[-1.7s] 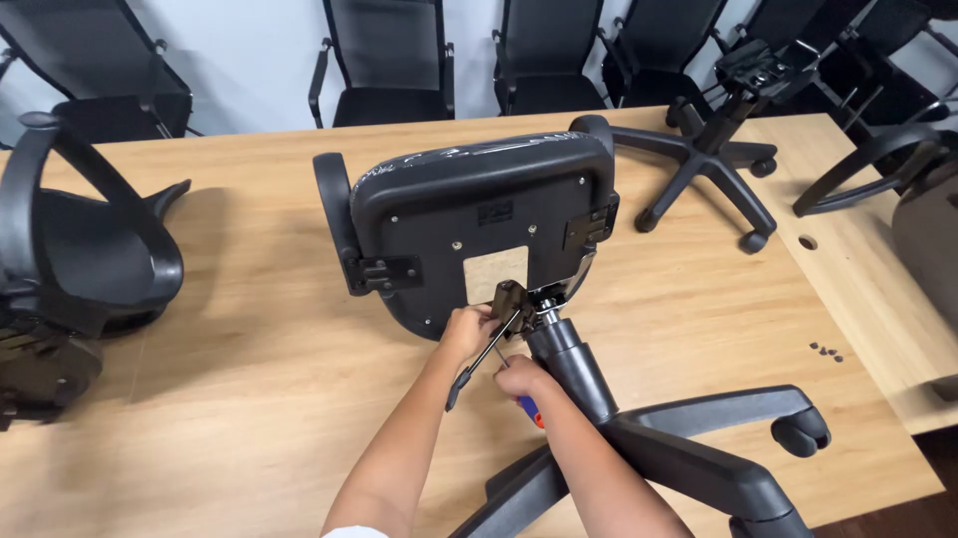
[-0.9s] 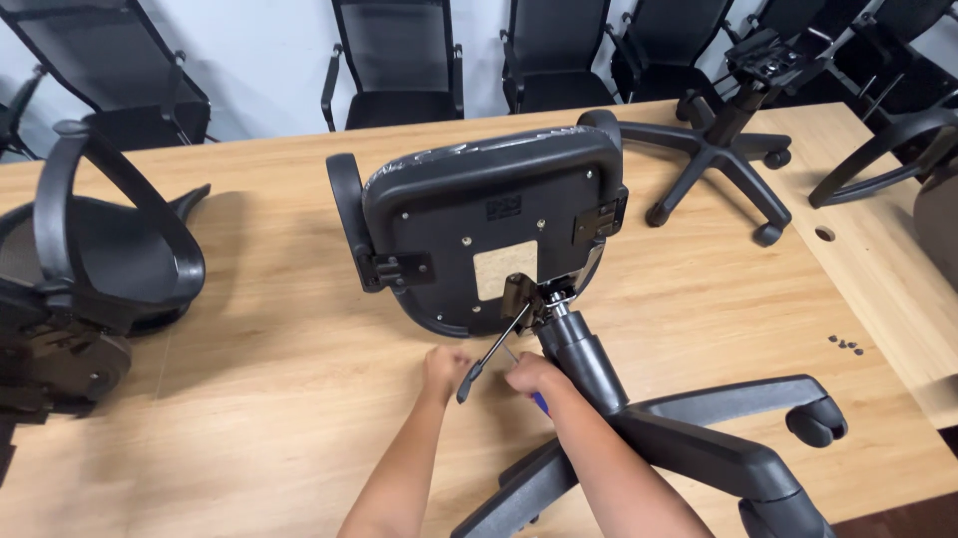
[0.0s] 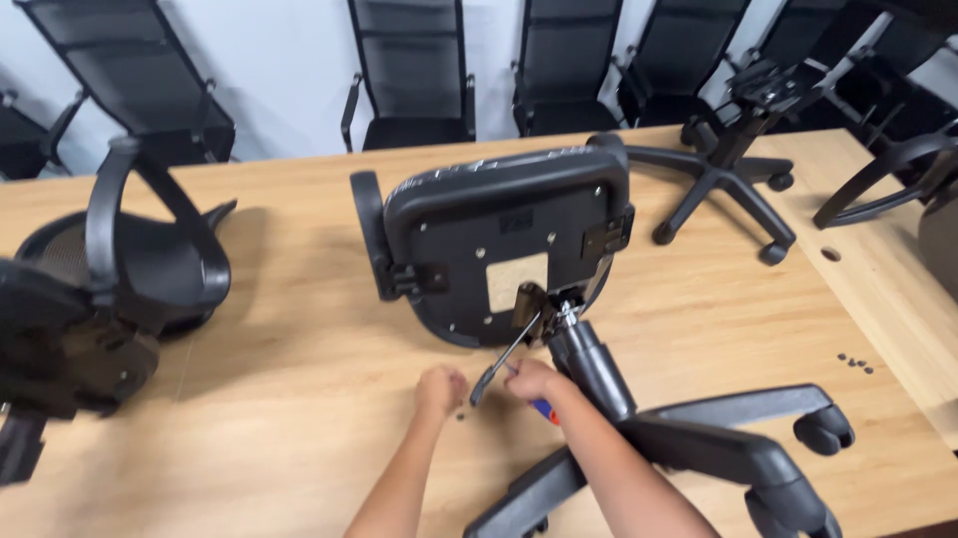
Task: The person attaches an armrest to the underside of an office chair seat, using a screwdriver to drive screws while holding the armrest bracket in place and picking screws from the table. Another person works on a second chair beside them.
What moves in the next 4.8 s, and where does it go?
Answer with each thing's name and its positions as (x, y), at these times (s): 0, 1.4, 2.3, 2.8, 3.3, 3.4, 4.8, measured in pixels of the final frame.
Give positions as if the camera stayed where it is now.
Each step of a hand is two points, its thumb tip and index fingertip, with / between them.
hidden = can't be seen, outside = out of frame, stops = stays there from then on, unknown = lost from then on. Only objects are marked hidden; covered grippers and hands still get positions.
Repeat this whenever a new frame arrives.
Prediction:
orange and blue screwdriver: (539, 402) (588, 370) (608, 387) (581, 343) (551, 272) (548, 281) (573, 292)
wheeled chair base with gas lift and mechanism: (626, 426) (626, 426) (626, 426) (626, 426) (619, 438) (621, 432) (647, 417)
left hand: (459, 383)/(464, 387) outside (604, 455)/(622, 455) (484, 306)/(474, 297) (518, 345)/(519, 330) (519, 350)/(523, 332) (469, 190)/(465, 151)
right hand: (506, 382)/(511, 382) (564, 382)/(575, 375) (578, 399)/(579, 381) (551, 337)/(565, 340) (535, 283)/(549, 262) (528, 290)/(547, 265) (557, 288)/(570, 293)

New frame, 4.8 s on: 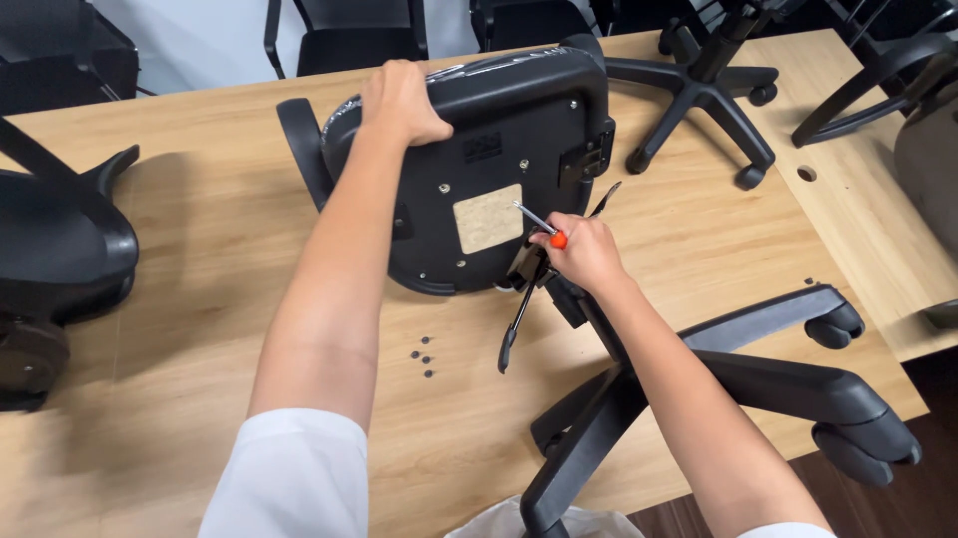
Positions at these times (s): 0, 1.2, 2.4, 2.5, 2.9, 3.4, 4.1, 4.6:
orange and blue screwdriver: (557, 239) (599, 219) (498, 258) (477, 267) (425, 307) (410, 304) (421, 298) (416, 293)
black chair seat with armrests: (472, 169) (489, 173) (484, 193) (477, 198) (462, 206) stops
wheeled chair base with gas lift and mechanism: (636, 366) (684, 339) (702, 336) stops
left hand: (436, 126)/(428, 78) (439, 144)/(434, 83) (406, 178)/(393, 139) (403, 180)/(391, 144) (385, 188)/(379, 152) (375, 194)/(369, 148) (374, 196)/(371, 150) (378, 200)/(378, 155)
right hand: (539, 235)/(554, 240) (577, 219)/(582, 219) (481, 263)/(488, 253) (460, 276)/(467, 274) (413, 294)/(408, 299) (409, 280)/(397, 293) (423, 278)/(390, 289) (414, 269)/(409, 291)

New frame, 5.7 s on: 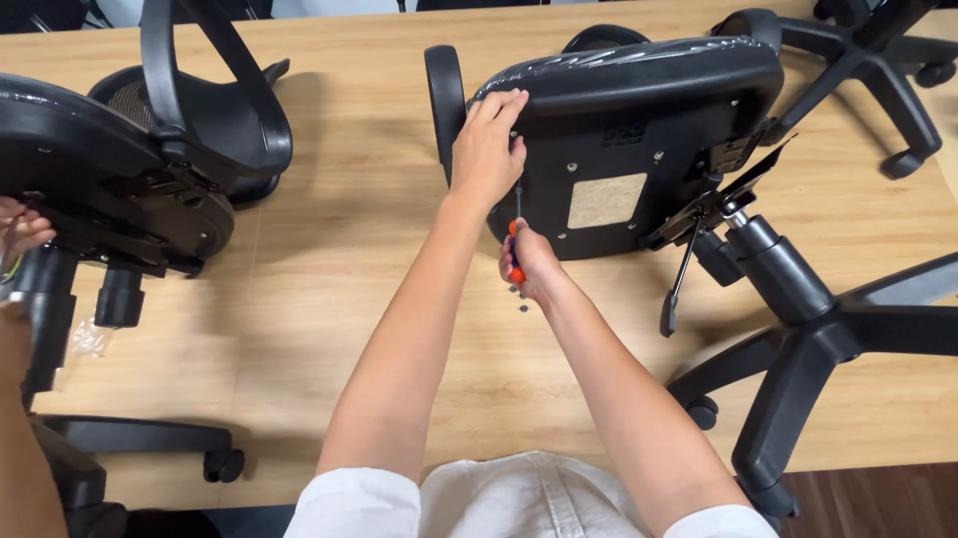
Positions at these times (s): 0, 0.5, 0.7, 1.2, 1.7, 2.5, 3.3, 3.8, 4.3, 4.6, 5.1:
orange and blue screwdriver: (516, 239) (522, 242) (527, 240) (524, 240) (527, 237) (526, 251) (543, 244) (531, 236) (528, 257) (526, 253) (530, 249)
black chair seat with armrests: (617, 148) (612, 144) (612, 142) (614, 135) (623, 130) (620, 148) stops
left hand: (517, 142)/(527, 94) (518, 139)/(526, 91) (516, 140)/(526, 89) (539, 117)/(522, 89) (549, 109)/(550, 69) (532, 170)/(485, 176) (538, 217)/(539, 226) (534, 211)/(541, 223) stops
right hand: (521, 217)/(510, 240) (522, 219)/(516, 236) (531, 206)/(529, 211) (507, 225)/(528, 236) (512, 237)/(511, 246) (527, 214)/(515, 229) (547, 232)/(535, 236) (515, 249)/(519, 252) (532, 234)/(518, 251) (527, 232)/(516, 251) (539, 236)/(525, 240)

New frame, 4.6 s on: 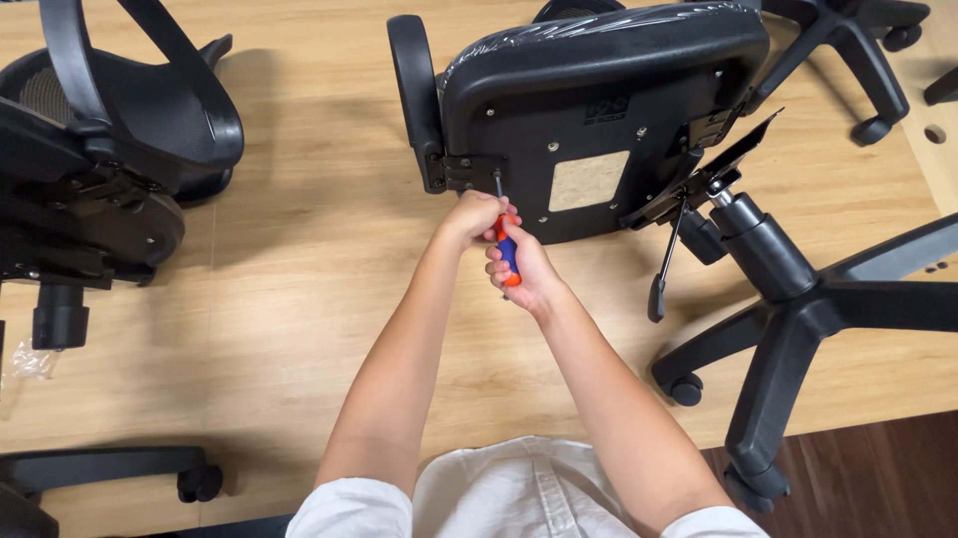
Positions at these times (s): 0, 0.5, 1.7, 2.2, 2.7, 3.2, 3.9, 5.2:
left hand: (505, 197)/(515, 213) (507, 200)/(518, 213) (507, 204)/(513, 209) (506, 196)/(509, 200) (504, 202)/(504, 197) (512, 201)/(505, 198) (507, 200)/(505, 194) (506, 208)/(507, 208)
right hand: (506, 218)/(495, 238) (518, 222)/(504, 227) (502, 220)/(488, 240) (500, 225)/(486, 245) (506, 224)/(486, 227) (514, 227)/(493, 233) (505, 233)/(487, 244) (500, 239)/(482, 246)

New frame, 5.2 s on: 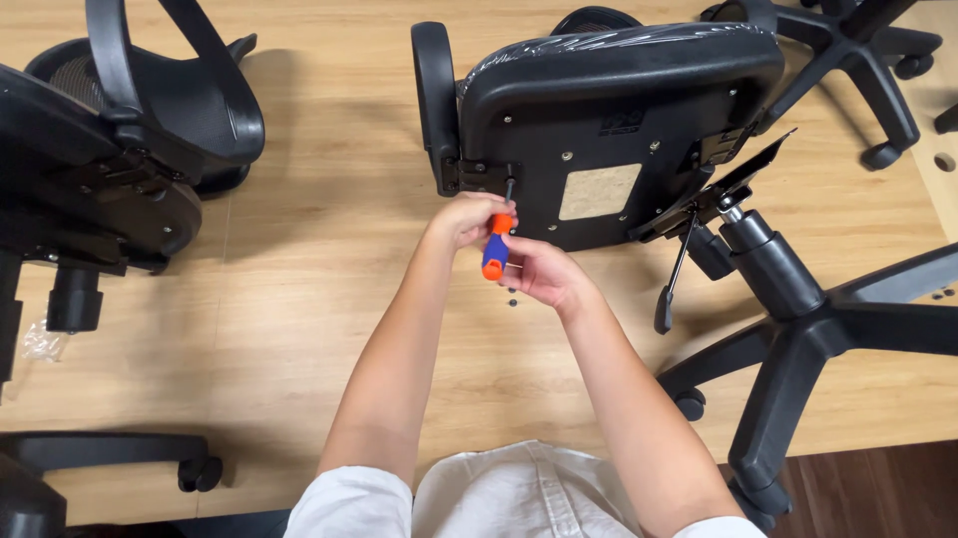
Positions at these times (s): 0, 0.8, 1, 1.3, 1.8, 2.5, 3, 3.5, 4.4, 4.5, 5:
orange and blue screwdriver: (498, 235) (504, 235) (510, 236) (507, 242) (520, 248) (545, 243) (542, 245) (548, 243) (540, 247) (531, 243) (488, 223)
left hand: (513, 206)/(513, 206) (509, 215)/(514, 214) (522, 228)/(509, 218) (511, 219)/(519, 210) (514, 183)/(508, 197) (511, 175)/(505, 194) (505, 187)/(514, 196) (494, 208)/(500, 201) (482, 293)/(486, 288) (482, 294)/(484, 283) (454, 162)/(454, 152)
right hand: (506, 234)/(488, 241) (507, 236)/(495, 249) (492, 238)/(503, 253) (516, 242)/(495, 244) (497, 251)/(508, 253) (548, 236)/(532, 253) (546, 239)/(531, 254) (553, 236)/(536, 249) (545, 241)/(533, 252) (534, 238)/(520, 250) (495, 205)/(473, 220)

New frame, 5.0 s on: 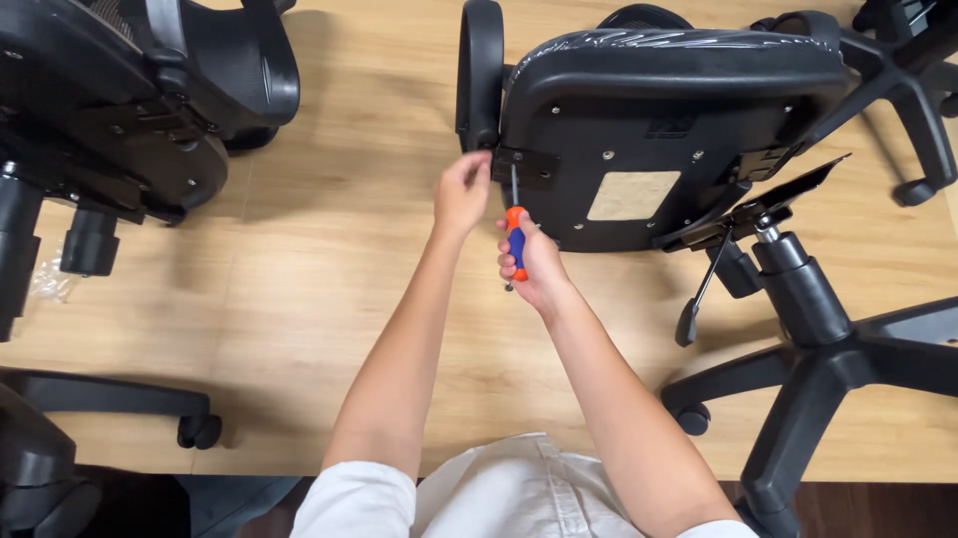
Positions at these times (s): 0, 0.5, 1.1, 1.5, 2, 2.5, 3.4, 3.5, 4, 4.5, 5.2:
orange and blue screwdriver: (515, 230) (520, 225) (529, 220) (520, 236) (517, 218) (518, 214) (498, 232) (494, 230) (499, 227) (508, 237) (496, 237)
left hand: (486, 164)/(487, 153) (530, 120)/(503, 86) (535, 132)/(512, 107) (535, 135)/(511, 108) (533, 187)/(514, 191) (527, 179)/(519, 188) (520, 196)/(509, 194) (524, 191)/(513, 190) (519, 195)/(520, 196) (529, 209)/(514, 204) (515, 203)/(510, 205)
right hand: (524, 212)/(500, 226) (530, 209)/(505, 219) (540, 202)/(522, 203) (519, 225)/(513, 237) (504, 210)/(515, 208) (530, 200)/(516, 207) (494, 217)/(495, 236) (508, 211)/(488, 223) (506, 211)/(497, 229) (497, 226)/(503, 241) (487, 224)/(501, 243)

